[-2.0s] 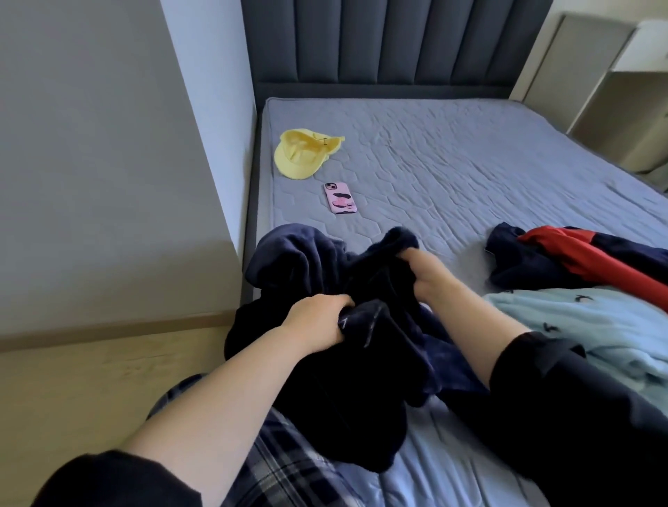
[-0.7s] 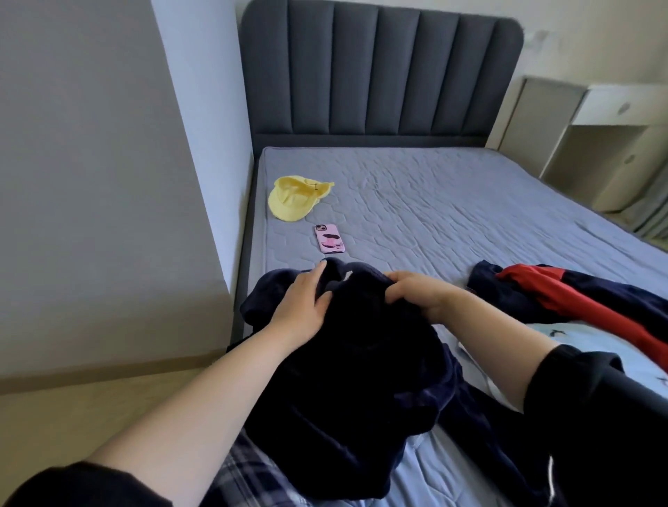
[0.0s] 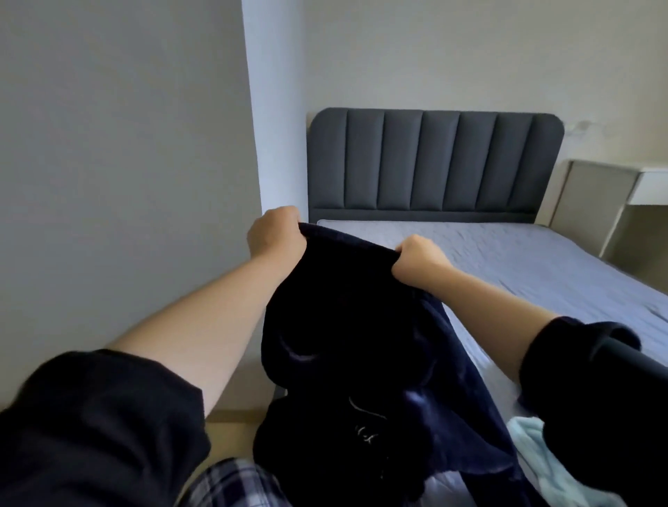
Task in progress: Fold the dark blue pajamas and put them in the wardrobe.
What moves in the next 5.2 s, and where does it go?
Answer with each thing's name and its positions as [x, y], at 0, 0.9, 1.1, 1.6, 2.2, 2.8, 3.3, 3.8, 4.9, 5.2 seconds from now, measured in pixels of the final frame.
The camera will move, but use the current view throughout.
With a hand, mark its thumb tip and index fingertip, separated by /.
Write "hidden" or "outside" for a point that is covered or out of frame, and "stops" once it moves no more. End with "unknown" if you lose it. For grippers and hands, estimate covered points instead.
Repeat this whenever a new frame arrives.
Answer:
dark blue pajama top: [360, 366] [279, 247] [312, 239] [398, 204] [383, 439] [371, 338] [366, 388] [361, 385] stops
left hand: [281, 233]/[293, 230] [120, 23]/[140, 35] outside/[126, 11] outside [299, 321]/[304, 328] [345, 252]/[316, 231] [316, 433]/[316, 376] [290, 443]/[307, 404] [269, 431]/[259, 398] [279, 420]/[283, 421]
right hand: [406, 269]/[402, 274] [467, 41]/[451, 47] outside outside [448, 334]/[452, 346] [395, 240]/[423, 224] [364, 413]/[377, 395] [338, 430]/[357, 397] [385, 446]/[377, 434] [330, 492]/[339, 430]

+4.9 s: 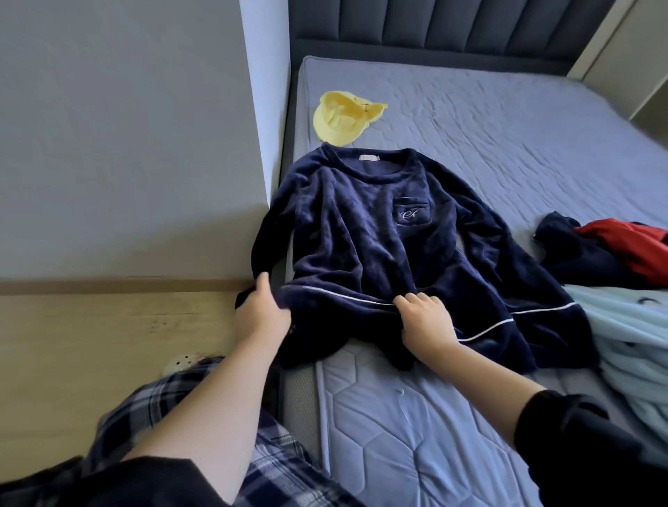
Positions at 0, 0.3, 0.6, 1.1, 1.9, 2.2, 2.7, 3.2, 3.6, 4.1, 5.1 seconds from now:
dark blue pajama top: [381, 251] [386, 255] [383, 259] [376, 264] [379, 270] [380, 269] [391, 264] [395, 260] [392, 267] [396, 266] [389, 274]
left hand: [279, 306]/[262, 273] [290, 295]/[294, 296] [275, 313]/[282, 299] [267, 349]/[283, 303] [405, 361]/[401, 332] [392, 380]/[430, 342] [400, 345]/[415, 322] [398, 339]/[406, 325] [396, 379]/[426, 354] [402, 367]/[411, 357] [385, 350]/[385, 313]
right hand: [410, 319]/[400, 307] [352, 361]/[359, 304] [372, 328]/[365, 286] [375, 372]/[374, 358] [500, 332]/[511, 323] [513, 339]/[502, 342] [561, 310]/[561, 292] [496, 374]/[492, 353] [546, 394]/[550, 357] [484, 373]/[477, 362] [574, 304]/[588, 303]

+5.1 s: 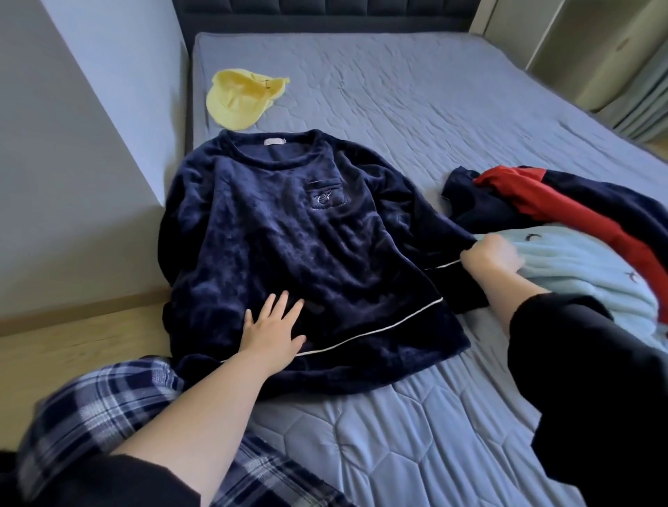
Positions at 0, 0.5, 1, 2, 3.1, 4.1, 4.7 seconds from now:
dark blue pajama top: [297, 256] [297, 262] [283, 262] [285, 260] [296, 259] [273, 266] [275, 267]
left hand: [302, 332]/[299, 295] [292, 314]/[293, 295] [269, 298]/[271, 290] [303, 249]/[296, 230] [300, 251]/[292, 228] [228, 308]/[227, 301] [201, 282]/[199, 255]
right hand: [470, 252]/[483, 249] [346, 162]/[348, 147] [326, 274]/[329, 287] [350, 209]/[346, 211] [344, 200]/[347, 208] [272, 310]/[267, 305] [295, 281]/[316, 290]

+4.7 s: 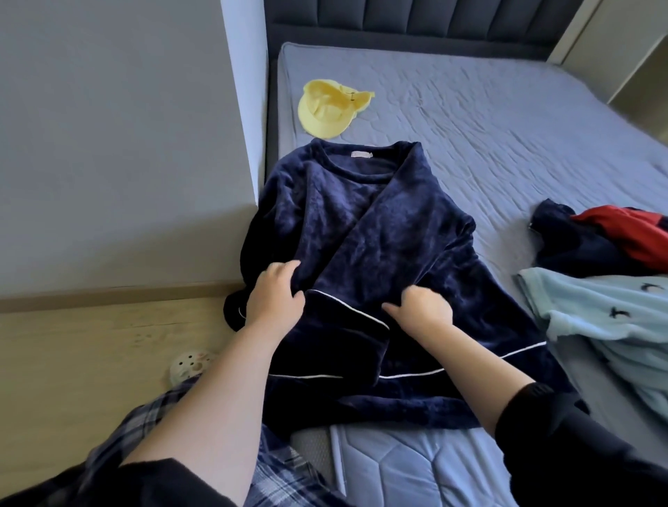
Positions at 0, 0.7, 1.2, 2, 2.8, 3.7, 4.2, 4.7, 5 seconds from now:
dark blue pajama top: [371, 282] [373, 282] [370, 278] [364, 273] [377, 282] [382, 280] [385, 283] stops
left hand: [298, 288]/[297, 260] [256, 272]/[262, 258] [242, 253]/[250, 254] [230, 204]/[225, 203] [307, 264]/[316, 258] [330, 231]/[332, 241] [357, 250]/[362, 248] [350, 276]/[361, 266] [352, 280]/[359, 269]
right hand: [387, 300]/[409, 313] [326, 255]/[344, 234] [324, 267]/[340, 242] [323, 267]/[337, 242] [454, 236]/[476, 223] [378, 258]/[377, 249] [418, 275]/[407, 249] [445, 289]/[462, 291] [446, 300]/[447, 296]

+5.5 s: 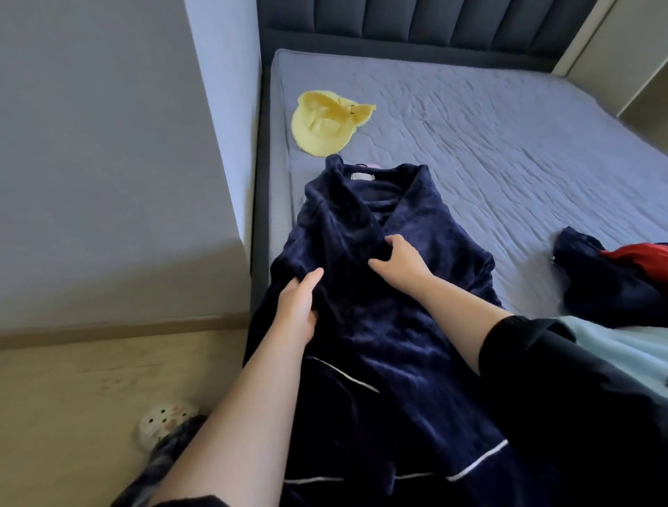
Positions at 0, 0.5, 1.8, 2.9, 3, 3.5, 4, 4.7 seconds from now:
dark blue pajama top: [376, 335] [365, 323] [376, 332] [367, 310] [365, 308] [362, 303] [386, 301] [409, 369]
left hand: [322, 271]/[321, 266] [259, 264]/[278, 260] [319, 287]/[311, 257] [328, 254]/[316, 239] [322, 228]/[313, 226] [325, 196]/[300, 192] [302, 204]/[313, 198] [327, 275]/[324, 269]
right hand: [369, 261]/[387, 238] [339, 209]/[348, 216] [349, 297]/[347, 267] [363, 220]/[368, 227] [373, 212]/[377, 213] [418, 208]/[426, 218] [459, 225]/[459, 207] [479, 286]/[479, 282]

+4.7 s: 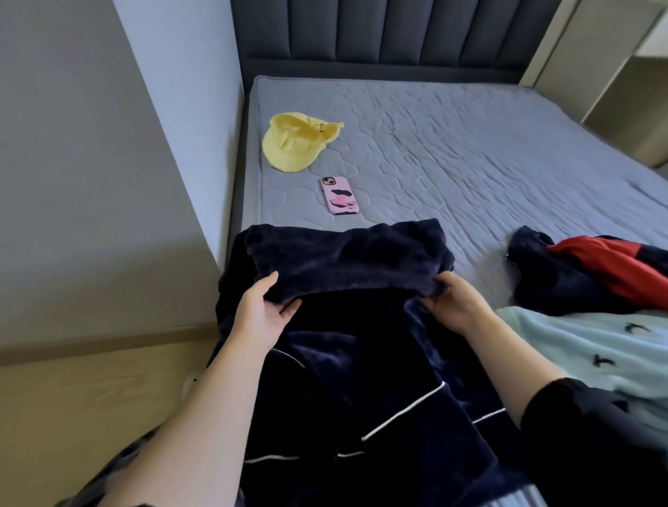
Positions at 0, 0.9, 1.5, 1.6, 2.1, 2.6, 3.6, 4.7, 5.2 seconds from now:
dark blue pajama top: [360, 361] [350, 359] [349, 350] [349, 351] [345, 354] [341, 350] [346, 333] [360, 328] [353, 335]
left hand: [281, 277]/[280, 272] [262, 276]/[266, 280] [252, 254]/[253, 258] [244, 261]/[243, 261] [316, 284]/[311, 258] [310, 278]/[302, 253] [275, 251]/[273, 238] [286, 366]/[298, 343] [300, 341]/[300, 303]
right hand: [427, 282]/[425, 278] [410, 274]/[424, 243] [300, 336]/[287, 314] [289, 334]/[280, 309] [387, 285]/[397, 263] [359, 271]/[364, 249] [383, 247]/[377, 239] [446, 347]/[437, 338] [406, 316]/[408, 332]

